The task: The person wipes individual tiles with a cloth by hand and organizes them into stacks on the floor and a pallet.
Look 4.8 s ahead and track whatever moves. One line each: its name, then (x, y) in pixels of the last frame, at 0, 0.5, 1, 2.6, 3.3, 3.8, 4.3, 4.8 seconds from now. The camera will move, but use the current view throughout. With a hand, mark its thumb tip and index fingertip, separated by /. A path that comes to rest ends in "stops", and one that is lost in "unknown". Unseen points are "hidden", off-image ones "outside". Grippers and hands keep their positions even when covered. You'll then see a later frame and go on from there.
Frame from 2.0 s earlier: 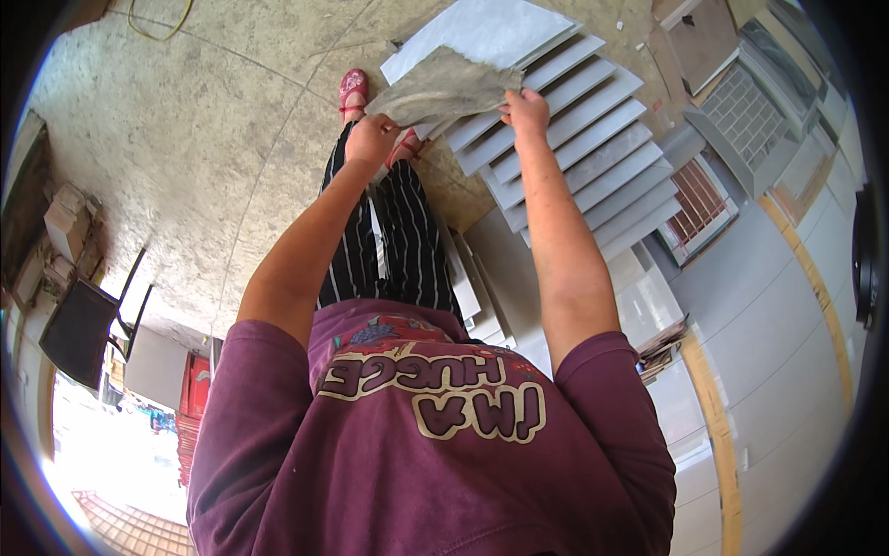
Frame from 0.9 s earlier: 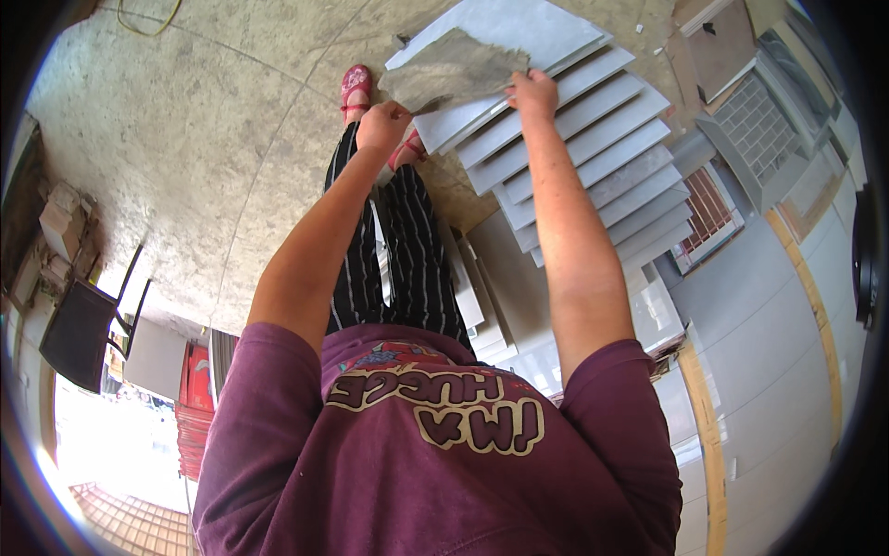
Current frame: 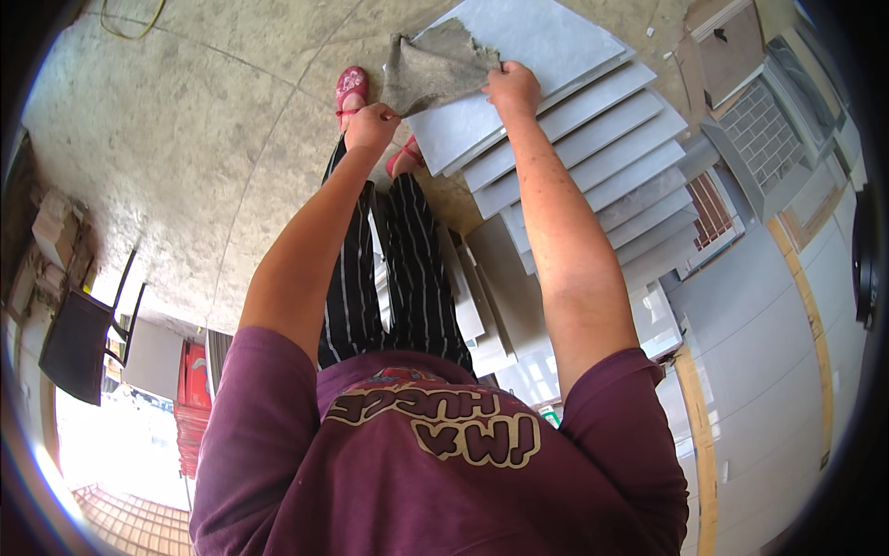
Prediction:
gray-green cleaning cloth: (436, 67) (514, 21) (444, 63) (587, 84) (454, 107) (509, 35) (425, 83) (523, 120)
left hand: (397, 119)/(393, 116) (460, 68)/(454, 64) (414, 120)/(407, 118) (512, 154)/(505, 146) (422, 151)/(417, 145) (453, 82)/(447, 78) (403, 132)/(400, 131) (474, 201)/(470, 195)
right hand: (495, 70)/(493, 73) (581, 36)/(576, 38) (502, 79)/(498, 82) (656, 131)/(652, 129) (528, 102)/(523, 107) (584, 47)/(577, 48) (487, 96)/(482, 102) (608, 163)/(601, 163)

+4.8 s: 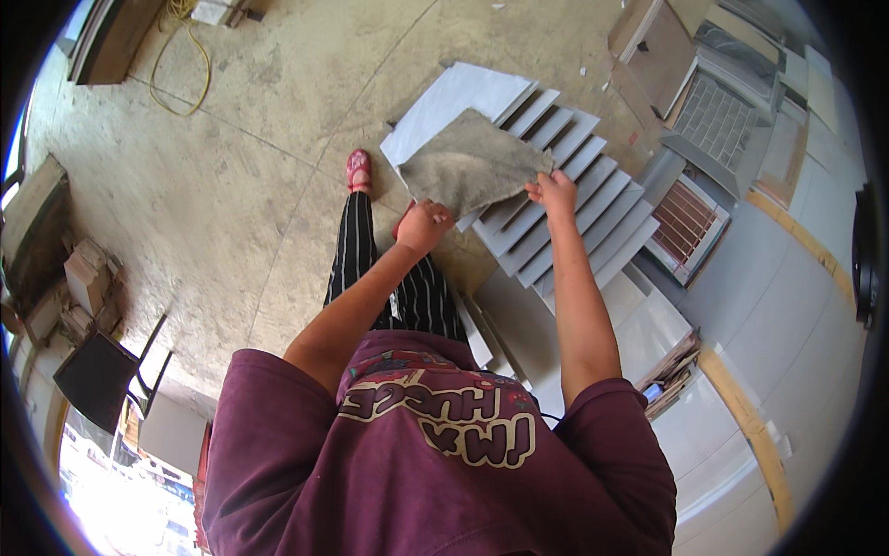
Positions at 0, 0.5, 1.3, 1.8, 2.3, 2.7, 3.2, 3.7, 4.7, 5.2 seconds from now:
gray-green cleaning cloth: (469, 163) (502, 209) (520, 289) (514, 310) (528, 404) (508, 414) (414, 428) (330, 400) (289, 368) (332, 367)
left hand: (448, 226)/(446, 224) (442, 255)/(437, 247) (426, 292)/(421, 285) (435, 322)/(430, 316) (514, 424)/(514, 429) (493, 429)/(494, 436) (398, 447)/(396, 456) (291, 448)/(282, 454) (250, 408)/(243, 412) (279, 399)/(275, 405)
right hand: (539, 176)/(536, 179) (556, 225)/(552, 222) (561, 288)/(555, 281) (567, 302)/(562, 290) (538, 404)/(540, 389) (516, 408)/(516, 395) (434, 408)/(430, 399) (364, 358)/(367, 344) (355, 344)/(348, 318) (391, 338)/(383, 314)

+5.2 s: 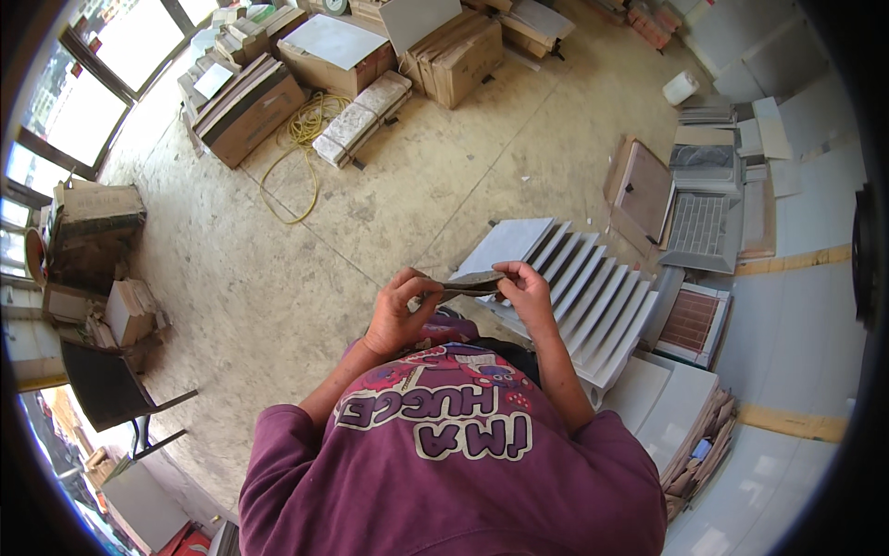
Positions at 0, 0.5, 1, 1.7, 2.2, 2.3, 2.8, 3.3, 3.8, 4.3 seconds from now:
gray-green cleaning cloth: (471, 284) (478, 278) (461, 227) (412, 189) (404, 174) (409, 169) (453, 134) (521, 125) (560, 122) (584, 88)
left hand: (435, 297)/(437, 289) (443, 282)/(447, 274) (428, 221)/(430, 215) (379, 180)/(380, 174) (371, 169)/(370, 164) (376, 165)/(375, 160) (432, 133)/(433, 128) (502, 120)/(507, 115) (546, 115)/(552, 114) (573, 84)/(579, 85)
right hand: (500, 279)/(496, 268) (507, 275)/(502, 264) (486, 243)/(486, 234) (439, 205)/(441, 200) (418, 191)/(426, 185) (418, 186)/(427, 180) (459, 147)/(464, 146) (505, 127)/(499, 132) (553, 122)/(545, 127) (574, 92)/(570, 97)

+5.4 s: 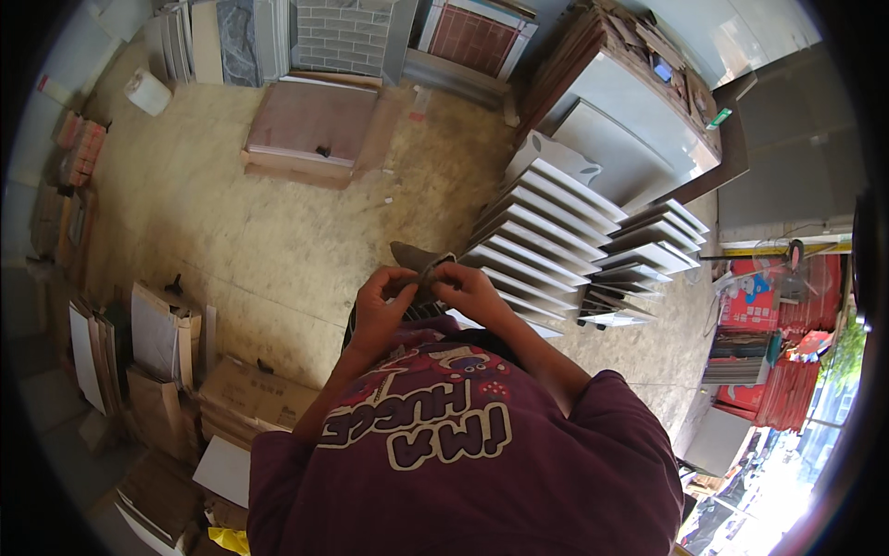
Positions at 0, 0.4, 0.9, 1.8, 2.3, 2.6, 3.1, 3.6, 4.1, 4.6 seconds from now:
gray-green cleaning cloth: (421, 261) (423, 194) (444, 116) (496, 57) (487, 11) outside outside outside (521, 3) outside
left hand: (413, 287)/(411, 274) (380, 202)/(378, 196) (386, 128)/(385, 123) (438, 46)/(438, 44) (435, 7)/(433, 6) outside outside outside outside outside
right hand: (436, 287)/(435, 283) (461, 205)/(460, 202) (521, 139)/(521, 135) (547, 69)/(546, 68) (536, 19)/(535, 19) outside outside outside outside/(548, 1) outside

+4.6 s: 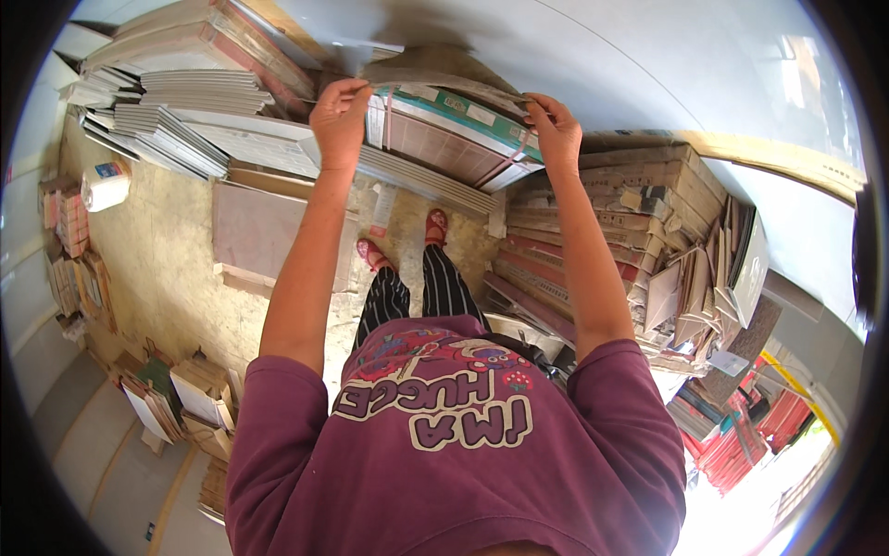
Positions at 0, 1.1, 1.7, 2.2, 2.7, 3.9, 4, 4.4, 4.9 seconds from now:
gray-green cleaning cloth: (444, 72) (399, 69) (548, 143) (457, 111) (492, 92) (441, 97) (447, 102) (522, 196) (427, 194)
left hand: (371, 92)/(367, 86) (329, 69)/(324, 66) (505, 160)/(502, 157) (399, 101)/(395, 97) (435, 88)/(430, 84) (425, 139)/(420, 136) (437, 150)/(432, 148) (474, 236)/(471, 232) (421, 257)/(419, 253)
right hand: (533, 106)/(533, 98) (494, 51)/(489, 44) (610, 162)/(609, 155) (534, 87)/(530, 80) (561, 100)/(560, 95) (532, 98)/(531, 94) (541, 108)/(541, 103) (589, 158)/(586, 150) (521, 148)/(518, 142)

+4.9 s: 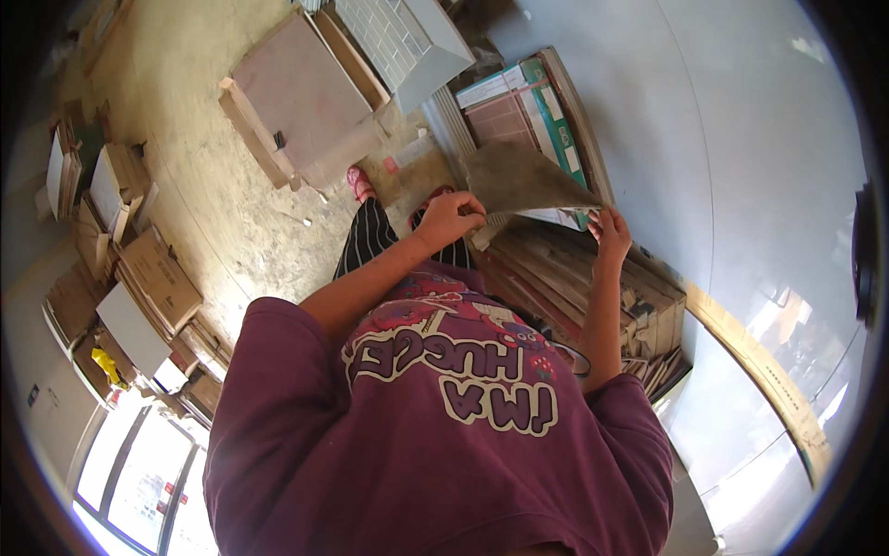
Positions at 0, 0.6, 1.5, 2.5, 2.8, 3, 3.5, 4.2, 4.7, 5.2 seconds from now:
gray-green cleaning cloth: (521, 181) (467, 174) (364, 74) (470, 74) (432, 5) outside (444, 33) outside (442, 21) (442, 31)
left hand: (480, 221)/(478, 216) (404, 200)/(403, 195) (307, 84)/(306, 82) (417, 105)/(417, 105) (369, 12)/(368, 12) outside (409, 87)/(409, 88) outside (406, 74)/(404, 74) (375, 31)/(374, 29)
right hand: (605, 211)/(603, 205) (551, 174)/(550, 166) (445, 8)/(446, 5) (539, 47)/(539, 47) outside outside (533, 49)/(534, 50) outside (537, 27)/(537, 28) outside

